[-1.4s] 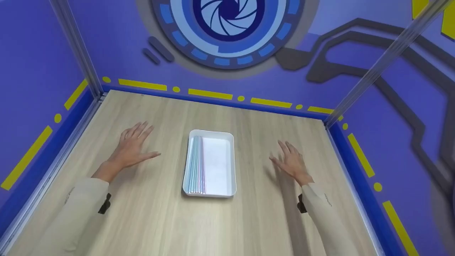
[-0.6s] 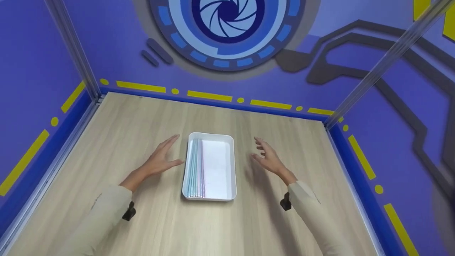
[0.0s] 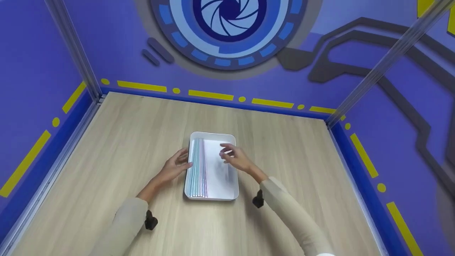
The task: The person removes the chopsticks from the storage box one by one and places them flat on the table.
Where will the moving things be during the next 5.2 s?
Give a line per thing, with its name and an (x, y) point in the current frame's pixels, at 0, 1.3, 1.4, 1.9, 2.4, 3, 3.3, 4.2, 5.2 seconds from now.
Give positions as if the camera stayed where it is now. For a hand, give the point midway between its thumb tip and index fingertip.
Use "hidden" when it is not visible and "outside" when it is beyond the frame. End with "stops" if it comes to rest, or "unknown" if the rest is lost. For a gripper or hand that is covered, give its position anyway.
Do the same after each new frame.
pink chopstick: (205, 168) (207, 168) (207, 168) (211, 168) (212, 163) (221, 160) (230, 159) (247, 166) (240, 171)
right hand: (223, 153) (210, 162) (210, 163) (212, 161) (214, 156) (223, 152) (232, 152) (249, 159) (242, 166)

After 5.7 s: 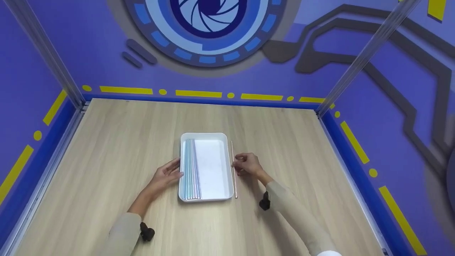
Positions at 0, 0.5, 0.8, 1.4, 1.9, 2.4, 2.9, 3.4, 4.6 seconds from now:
lavender chopstick: (198, 169) (198, 169) (198, 169) (198, 169) (198, 169) (197, 168) (200, 168) (205, 168) (213, 166)
right hand: (237, 163) (239, 157) (230, 158) (213, 161) (206, 159) (201, 162) (202, 164) (207, 164) (213, 160)

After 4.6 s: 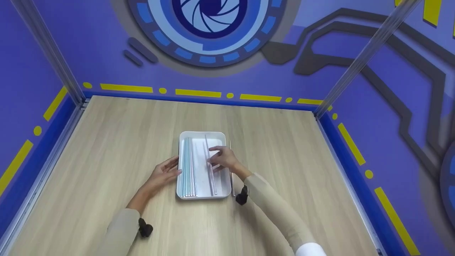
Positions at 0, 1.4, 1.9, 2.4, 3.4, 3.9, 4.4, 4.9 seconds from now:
lavender chopstick: (210, 164) (236, 162) (240, 165) (241, 168) (238, 169) stops
right hand: (211, 158) (239, 157) (243, 158) (244, 160) (240, 163) (239, 162) (243, 155) (225, 152)

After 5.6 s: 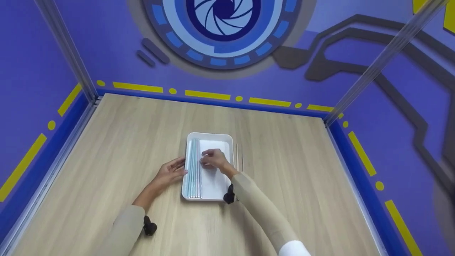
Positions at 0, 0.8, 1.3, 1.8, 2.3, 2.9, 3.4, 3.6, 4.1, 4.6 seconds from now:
light blue chopstick: (200, 168) (206, 169) (209, 169) (215, 166) (227, 163) (243, 163) (250, 169) (250, 171) stops
right hand: (205, 160) (207, 163) (209, 161) (217, 158) (230, 154) (246, 155) (251, 162) (251, 164) stops

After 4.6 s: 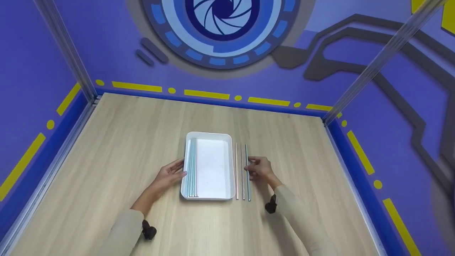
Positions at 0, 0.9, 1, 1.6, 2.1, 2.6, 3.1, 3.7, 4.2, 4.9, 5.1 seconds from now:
pink chopstick: (196, 167) (196, 167) (196, 167) (196, 167) (196, 167) (198, 167) (207, 167) (213, 167) (217, 167) (226, 163) (231, 162)
right hand: (248, 165) (250, 159) (249, 157) (222, 152) (203, 162) (200, 163) (206, 165) (213, 161) (219, 161) (228, 158) (232, 158)

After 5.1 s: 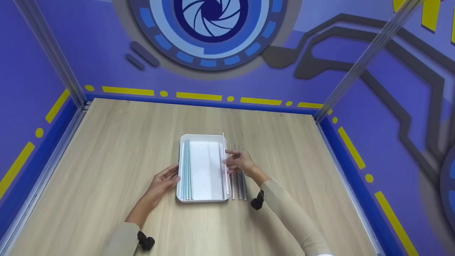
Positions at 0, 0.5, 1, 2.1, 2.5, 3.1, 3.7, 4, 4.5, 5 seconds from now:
pink chopstick: (226, 163) (241, 161) (252, 167) (249, 172) stops
right hand: (227, 159) (243, 158) (254, 164) (251, 169) (250, 169) (251, 166) (227, 150) (207, 155) (197, 162) (195, 164)

